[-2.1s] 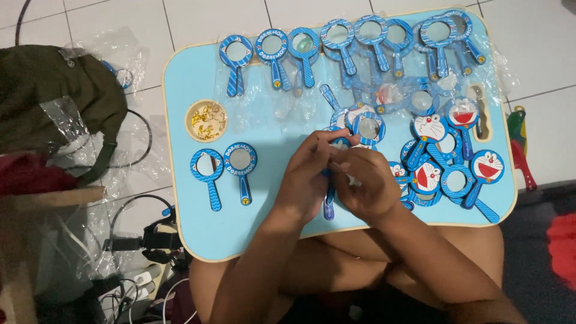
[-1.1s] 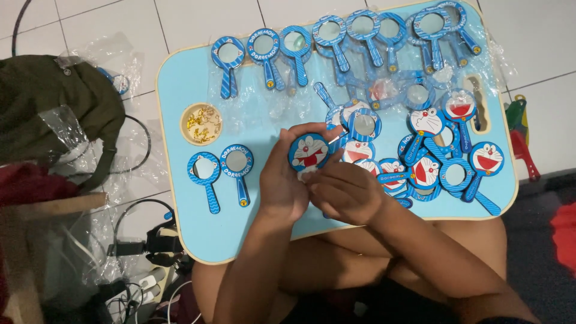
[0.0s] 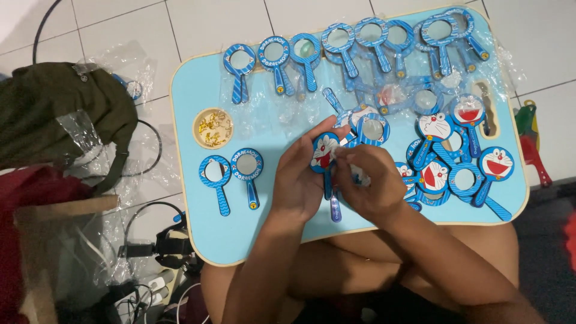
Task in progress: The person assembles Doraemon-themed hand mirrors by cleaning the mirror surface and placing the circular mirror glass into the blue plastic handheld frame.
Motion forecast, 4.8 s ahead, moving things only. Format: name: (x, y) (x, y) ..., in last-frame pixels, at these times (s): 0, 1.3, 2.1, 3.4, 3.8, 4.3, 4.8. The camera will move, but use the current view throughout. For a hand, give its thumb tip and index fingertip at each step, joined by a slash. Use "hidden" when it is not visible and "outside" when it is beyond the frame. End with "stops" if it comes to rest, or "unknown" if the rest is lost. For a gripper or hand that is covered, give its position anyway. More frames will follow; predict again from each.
blue dotted Doraemon hand mirror with tongue-out face: (325, 157) (326, 158) (285, 151) (213, 166) (217, 173) stops
crumpled white tissue: (357, 175) (318, 173) (308, 187) (314, 173) stops
left hand: (303, 138)/(329, 117) (306, 134)/(328, 122) (248, 129)/(276, 110) (240, 156)/(201, 157) (233, 183)/(200, 161) (230, 178)/(205, 160) (230, 174)/(211, 160)
right hand: (338, 158)/(346, 152) (320, 185)/(319, 181) (323, 204)/(317, 200) (326, 181)/(325, 178) stops

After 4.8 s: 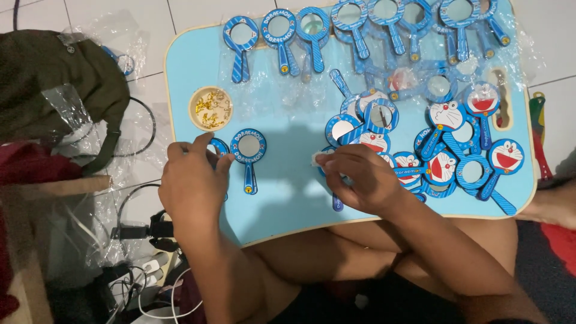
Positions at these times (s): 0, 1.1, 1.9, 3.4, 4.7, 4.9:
blue dotted Doraemon hand mirror with tongue-out face: (217, 153) (210, 167) stops
blue striped Doraemon hand mirror: (378, 118) (378, 118) (379, 108) (334, 156) (307, 146) (311, 143)
crumpled white tissue: (320, 159) (508, 221) (421, 129) (341, 148) (322, 152) (333, 138)
left hand: (229, 158)/(208, 143) (344, 151)/(345, 131) (354, 149)/(344, 132) (311, 140)/(344, 112) (280, 128)/(315, 97) (279, 126)/(316, 96)
right hand: (328, 170)/(326, 166) (509, 214)/(522, 212) (403, 120)/(392, 124) (345, 154)/(341, 147) (328, 161)/(316, 154) (338, 147)/(333, 141)

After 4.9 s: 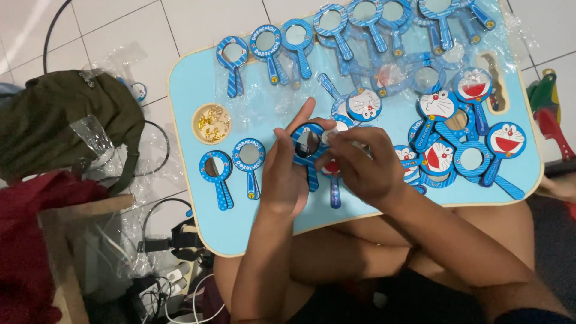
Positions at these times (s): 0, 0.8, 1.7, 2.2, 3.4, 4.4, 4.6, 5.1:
blue striped Doraemon hand mirror: (309, 146) (317, 149) (319, 147) (314, 148) (313, 154) (304, 146) (321, 150) (324, 150)
crumpled white tissue: (328, 139) (326, 150) (335, 142) (327, 148) (329, 145) (323, 160) (329, 145) (331, 148)
left hand: (271, 131)/(309, 101) (297, 131)/(312, 105) (301, 130)/(317, 106) (291, 128)/(312, 106) (291, 130)/(320, 117) (272, 128)/(302, 108) (291, 132)/(324, 111) (298, 133)/(329, 112)
right hand: (334, 146)/(327, 141) (324, 151)/(309, 139) (326, 148)/(325, 156) (329, 156)/(315, 145) (320, 159)/(319, 147) (325, 163)/(311, 155) (328, 155)/(315, 146) (330, 149)/(316, 141)

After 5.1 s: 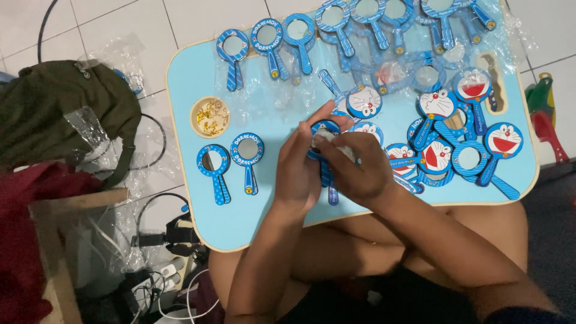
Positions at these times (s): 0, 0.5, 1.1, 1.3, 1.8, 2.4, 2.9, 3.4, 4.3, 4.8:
blue striped Doraemon hand mirror: (323, 143) (319, 141) (308, 140) (306, 144) (309, 145) (259, 127) (308, 139) (311, 143) (301, 138) (296, 133)
crumpled white tissue: (331, 140) (323, 148) (318, 147) (327, 142) (328, 141) (322, 154) (319, 140) (325, 138) (321, 139) (318, 139)
left hand: (297, 124)/(329, 104) (290, 122)/(323, 100) (280, 124)/(312, 98) (279, 126)/(309, 100) (282, 124)/(314, 102) (218, 114)/(241, 82) (280, 115)/(317, 102) (291, 121)/(321, 108) (276, 114)/(312, 100) (267, 112)/(302, 94)
right hand: (330, 142)/(316, 133) (326, 152)/(309, 145) (333, 152)/(307, 144) (336, 144)/(312, 137) (329, 144)/(312, 139) (321, 158)/(304, 155) (315, 149)/(301, 143) (319, 146)/(308, 144) (321, 147)/(300, 143) (318, 148)/(299, 140)

